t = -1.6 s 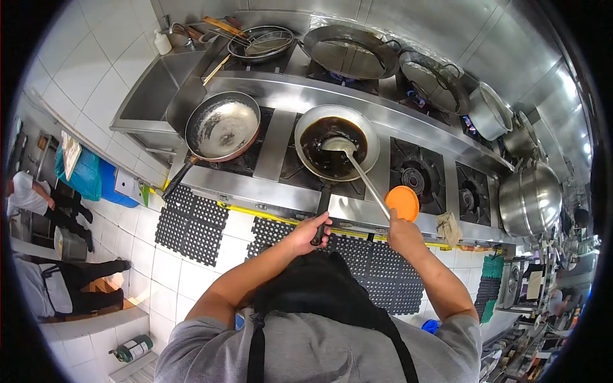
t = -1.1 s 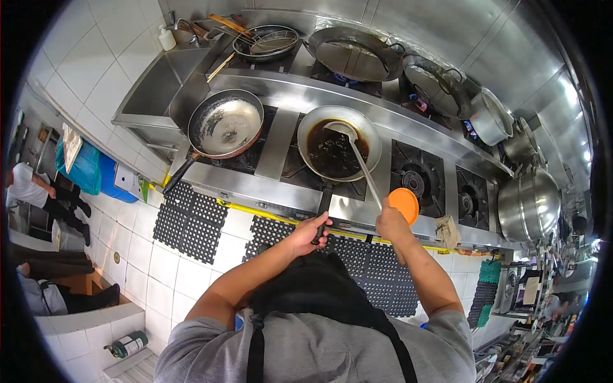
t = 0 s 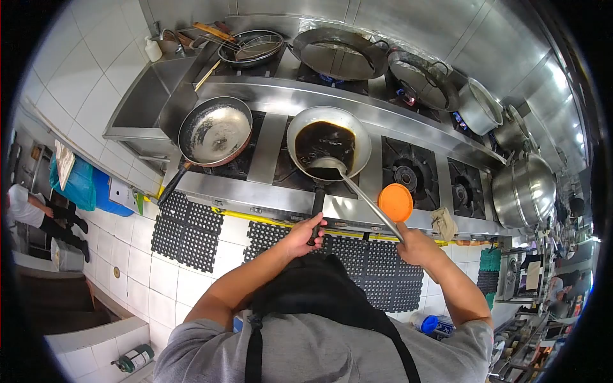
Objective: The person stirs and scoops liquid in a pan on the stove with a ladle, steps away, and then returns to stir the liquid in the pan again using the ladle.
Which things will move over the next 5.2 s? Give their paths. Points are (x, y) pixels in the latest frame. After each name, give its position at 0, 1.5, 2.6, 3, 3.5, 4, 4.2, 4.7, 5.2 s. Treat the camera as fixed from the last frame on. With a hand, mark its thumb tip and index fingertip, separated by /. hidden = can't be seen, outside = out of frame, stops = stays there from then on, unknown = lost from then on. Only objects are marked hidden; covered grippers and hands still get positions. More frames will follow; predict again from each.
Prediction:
long metal ladle with wooden handle: (368, 202) (365, 173) (355, 190) (352, 169) (370, 169) (368, 187) (363, 192) (351, 184) (360, 169)
right hand: (402, 247)/(402, 229) (392, 213)/(392, 197) (380, 233)/(381, 220) (380, 209)/(380, 193) (401, 203)/(398, 187) (400, 227)/(397, 213) (391, 234)/(389, 221) (377, 227)/(377, 215) (379, 206)/(380, 195)

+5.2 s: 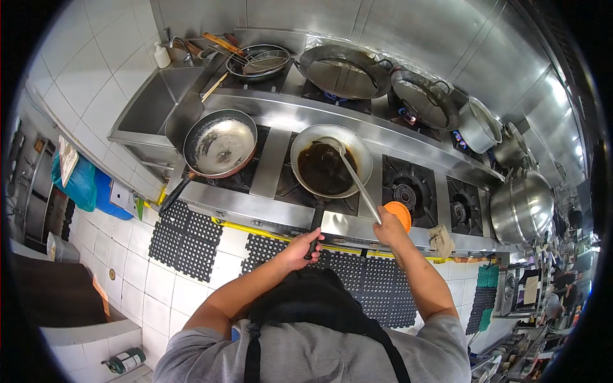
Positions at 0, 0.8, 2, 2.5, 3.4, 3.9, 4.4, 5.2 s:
long metal ladle with wooden handle: (360, 187) (358, 204) (386, 186) (355, 199) (375, 192) (376, 187) (353, 201) (368, 203)
right hand: (377, 223)/(379, 213) (367, 239)/(362, 231) (388, 233)/(385, 221) (357, 231)/(356, 226) (382, 230)/(377, 222) (378, 232)/(376, 222) (353, 230)/(350, 224) (378, 238)/(372, 231)

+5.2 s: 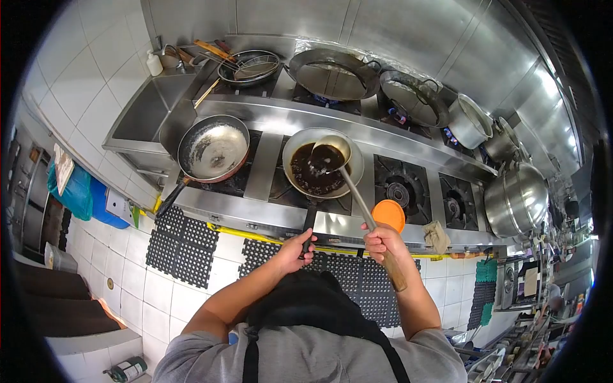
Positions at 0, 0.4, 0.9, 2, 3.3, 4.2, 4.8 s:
long metal ladle with wooden handle: (359, 200) (369, 185) (348, 193) (361, 198) (345, 203) (370, 194) (355, 195)
right hand: (371, 234)/(365, 227) (372, 229)/(369, 219) (349, 225)/(348, 218) (373, 235)/(367, 229) (353, 229)/(347, 226) (372, 234)/(368, 224) (355, 230)/(355, 224)

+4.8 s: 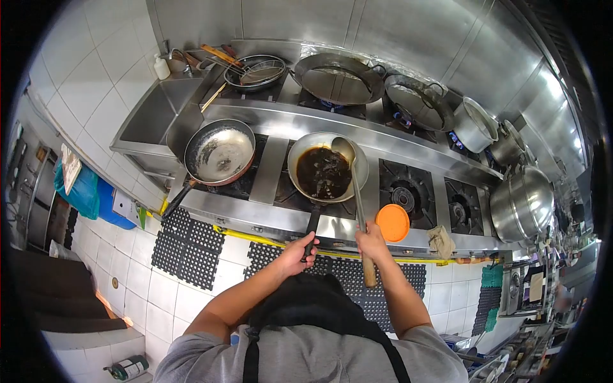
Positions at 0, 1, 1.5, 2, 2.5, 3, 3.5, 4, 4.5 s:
long metal ladle with wooden handle: (358, 199) (348, 214) (357, 206) (352, 196) (353, 207) (363, 219) (364, 216) (361, 202) (352, 196)
right hand: (358, 234)/(358, 228) (359, 243)/(354, 239) (367, 244)/(365, 238) (362, 234)/(368, 225) (369, 244)/(371, 233) (388, 260)/(390, 247) (393, 258)/(394, 245) (383, 238)/(383, 229) (369, 236)/(373, 225)

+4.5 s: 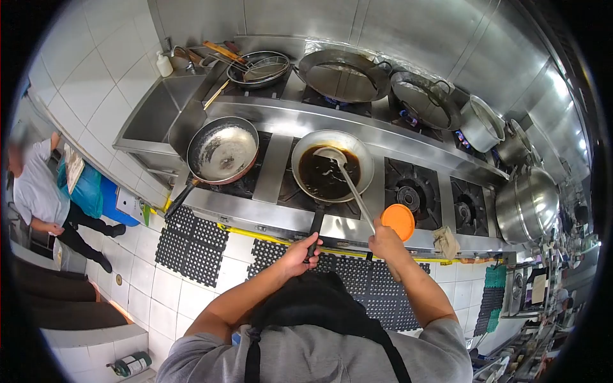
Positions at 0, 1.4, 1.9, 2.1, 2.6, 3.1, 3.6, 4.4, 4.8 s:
long metal ladle with wooden handle: (357, 196) (363, 211) (362, 194) (357, 192) (356, 209) (371, 223) (364, 211) (355, 195) (355, 208)
right hand: (374, 238)/(377, 227) (390, 253)/(391, 240) (383, 236)/(386, 225) (374, 235)/(377, 224) (381, 253)/(384, 242) (404, 269)/(405, 251) (393, 253)/(394, 243) (372, 237)/(376, 223) (379, 251)/(382, 239)

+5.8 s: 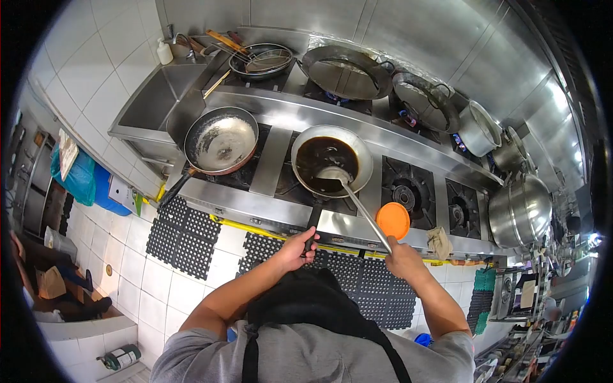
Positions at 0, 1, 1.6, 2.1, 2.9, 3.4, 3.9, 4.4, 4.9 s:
long metal ladle with wooden handle: (364, 212) (354, 191) (359, 212) (372, 219) (361, 194) (355, 193) (360, 212) (374, 220) (364, 204)
right hand: (392, 258)/(393, 244) (370, 234)/(373, 224) (387, 258)/(388, 243) (403, 263)/(402, 246) (380, 236)/(384, 225) (371, 236)/(374, 222) (388, 256)/(389, 240) (405, 265)/(403, 248) (389, 247)/(391, 236)

